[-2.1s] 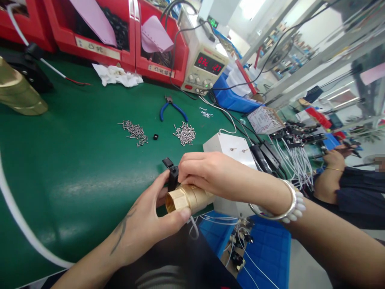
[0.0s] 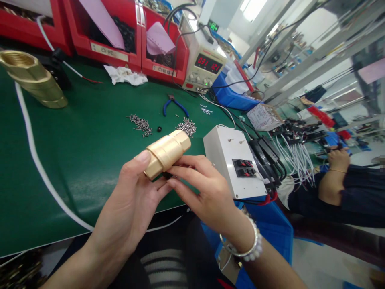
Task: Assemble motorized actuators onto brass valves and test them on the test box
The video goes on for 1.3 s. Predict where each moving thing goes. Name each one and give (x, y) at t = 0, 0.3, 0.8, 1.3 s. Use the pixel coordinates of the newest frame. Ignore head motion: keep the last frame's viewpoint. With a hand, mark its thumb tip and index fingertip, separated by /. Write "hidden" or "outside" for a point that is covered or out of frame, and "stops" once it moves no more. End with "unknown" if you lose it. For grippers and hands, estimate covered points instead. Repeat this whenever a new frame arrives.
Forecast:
brass valve with black actuator and white cable: (167, 156) (150, 149) (147, 147) (180, 168)
small silver screw: (177, 115) (177, 115) (170, 103) (207, 177)
left hand: (149, 149)/(169, 137) (129, 140)/(144, 127) (123, 141)/(139, 125) (154, 160)/(180, 146)
right hand: (177, 175)/(169, 176) (192, 114)/(187, 111) (177, 106)/(171, 106) (206, 174)/(202, 177)

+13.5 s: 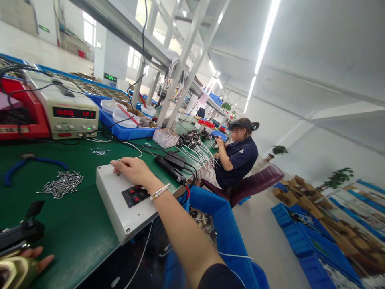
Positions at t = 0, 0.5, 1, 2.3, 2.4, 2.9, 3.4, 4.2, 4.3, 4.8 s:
brass valve with black actuator and white cable: hidden hidden (29, 256) outside outside outside outside outside outside outside
right hand: (104, 163)/(114, 174) (104, 159)/(114, 174) (107, 157)/(115, 173) (106, 156)/(115, 171) (104, 156)/(115, 171) (102, 157)/(115, 170) (102, 151)/(115, 171) (105, 168)/(112, 168) (106, 167)/(112, 169) (108, 169)/(112, 169)

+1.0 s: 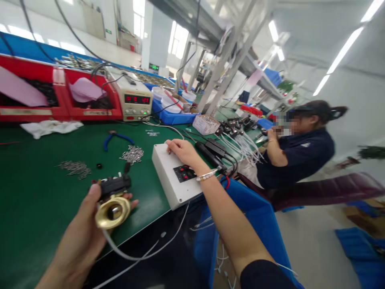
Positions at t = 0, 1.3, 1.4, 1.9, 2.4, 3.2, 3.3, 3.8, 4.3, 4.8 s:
brass valve with black actuator and white cable: (113, 204) (109, 224) (110, 222) (111, 249) (113, 269) (125, 243) (126, 243) (113, 255) (117, 252) (119, 251)
left hand: (98, 192)/(106, 192) (95, 198)/(113, 200) (94, 197)/(115, 200) (86, 207)/(119, 213) (81, 221)/(121, 225) (101, 210)/(127, 221) (100, 211)/(126, 221) (116, 227)/(118, 218) (126, 235)/(118, 217) (121, 225)/(123, 217)
right hand: (155, 140)/(160, 155) (155, 139)/(160, 153) (154, 139)/(160, 153) (154, 138)/(160, 152) (154, 133)/(161, 153) (154, 149)/(158, 150) (154, 149)/(158, 151) (156, 151)/(158, 151) stops

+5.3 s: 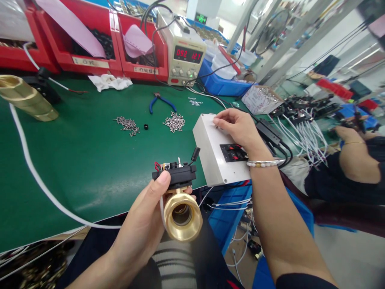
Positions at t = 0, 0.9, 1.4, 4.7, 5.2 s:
brass valve with black actuator and white cable: (180, 202) (166, 197) (181, 205) (172, 176) (172, 175)
left hand: (170, 165)/(184, 178) (185, 193)/(162, 168) (193, 215)/(182, 178) (181, 182)/(170, 160) (181, 181)/(170, 158)
right hand: (213, 122)/(214, 121) (258, 166)/(255, 168) (243, 175)/(243, 176) unknown

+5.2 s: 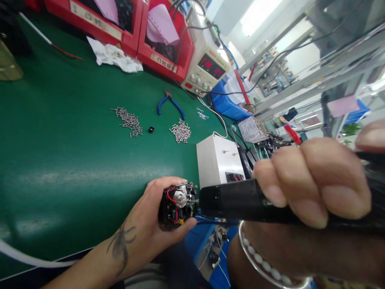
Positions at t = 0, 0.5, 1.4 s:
brass valve with black actuator and white cable: (180, 205) (169, 213) (166, 214)
left hand: (186, 212)/(181, 184) (176, 217)/(172, 200) (172, 215)/(171, 210)

